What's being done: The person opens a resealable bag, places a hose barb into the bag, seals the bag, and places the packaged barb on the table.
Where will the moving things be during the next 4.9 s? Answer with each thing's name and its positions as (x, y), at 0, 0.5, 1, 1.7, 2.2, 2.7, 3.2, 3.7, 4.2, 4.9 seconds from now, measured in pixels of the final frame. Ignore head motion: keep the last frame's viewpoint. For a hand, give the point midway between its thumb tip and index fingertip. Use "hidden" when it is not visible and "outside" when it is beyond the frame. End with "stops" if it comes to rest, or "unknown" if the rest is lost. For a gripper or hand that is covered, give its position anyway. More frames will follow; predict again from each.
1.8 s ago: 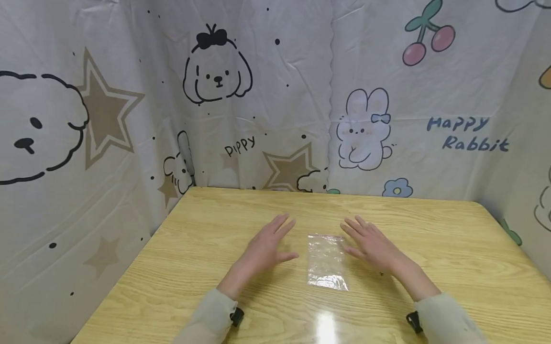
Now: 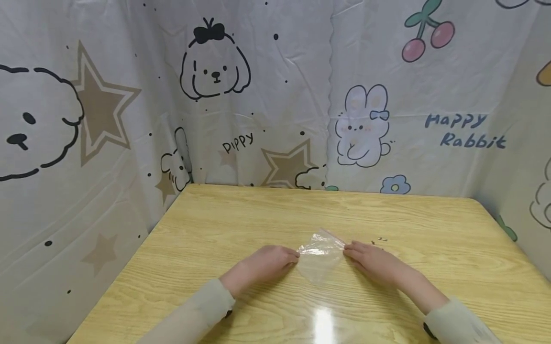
clear resealable plastic bag: (321, 255) (320, 253) (317, 252) (319, 253) (327, 254) (320, 251) (314, 248) (312, 247) (309, 247) (307, 249)
left hand: (294, 260) (289, 246) (292, 241) (290, 243) (315, 244) unknown
right hand: (344, 254) (344, 263) (340, 271) (345, 260) (352, 244) (349, 244) (345, 245) (340, 244) (338, 246) (338, 249)

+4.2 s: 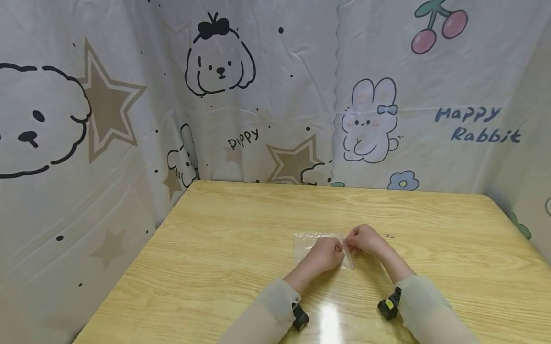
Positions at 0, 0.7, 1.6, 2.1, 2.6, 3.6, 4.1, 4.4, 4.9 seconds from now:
clear resealable plastic bag: (315, 244) (312, 246) (309, 245) (328, 253) (329, 254) (335, 254) (332, 253) stops
left hand: (340, 251) (342, 251) (333, 248) (321, 243) (319, 242) (337, 236) (331, 236) (336, 237) (341, 246)

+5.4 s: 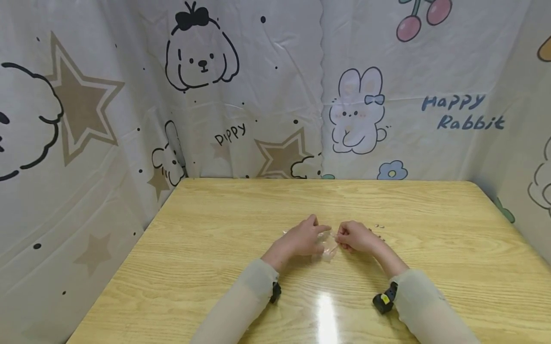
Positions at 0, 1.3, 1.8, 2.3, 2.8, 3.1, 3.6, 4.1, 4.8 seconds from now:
right hand: (335, 237) (335, 238) (335, 238) (345, 232) (364, 237) (372, 247) (371, 254) (372, 255) (370, 251)

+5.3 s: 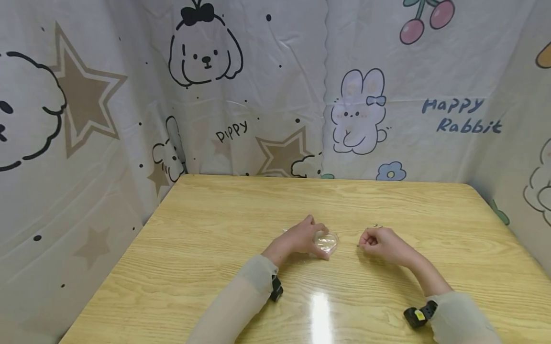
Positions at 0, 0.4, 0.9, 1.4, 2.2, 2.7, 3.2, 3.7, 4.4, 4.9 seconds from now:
small metal hose barb: (358, 246) (347, 243) (334, 242) (327, 241) stops
small metal hose barb: hidden hidden hidden hidden hidden (377, 247) (376, 248) (373, 248) (368, 242) (351, 238)
right hand: (358, 244) (348, 241) (333, 240) (331, 238) (369, 242) (373, 245) (372, 244) (371, 246) (366, 241) (351, 238)

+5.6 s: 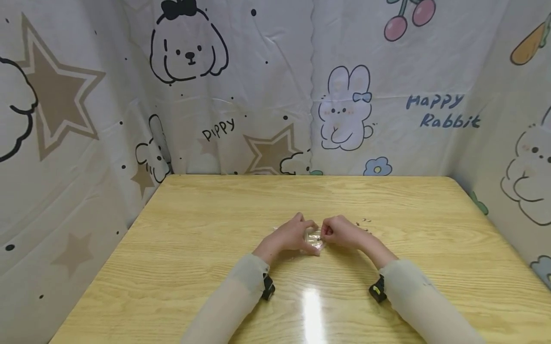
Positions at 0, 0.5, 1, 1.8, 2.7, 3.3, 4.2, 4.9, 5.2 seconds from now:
small metal hose barb: hidden hidden hidden (371, 242) (366, 240) (338, 235) (325, 237) hidden hidden
right hand: (321, 236) (336, 231) (361, 233) (369, 240) (364, 237) (340, 233) (326, 231) (363, 235) (366, 240)

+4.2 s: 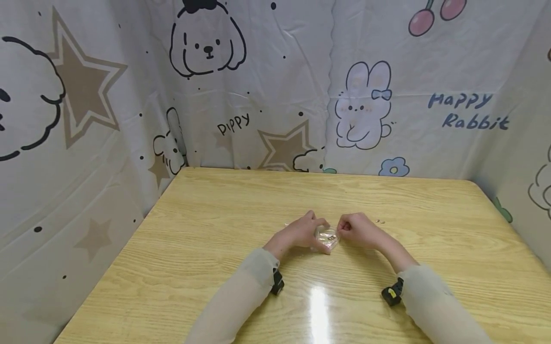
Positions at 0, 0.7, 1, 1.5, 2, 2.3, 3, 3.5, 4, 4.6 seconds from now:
small metal hose barb: hidden (382, 245) (383, 245) (380, 246) (379, 241) (372, 242) (344, 234) (333, 234) hidden hidden
right hand: (338, 230) (375, 236) (379, 241) (378, 244) (377, 242) (372, 238) (345, 234) (333, 232) (354, 226) (378, 232)

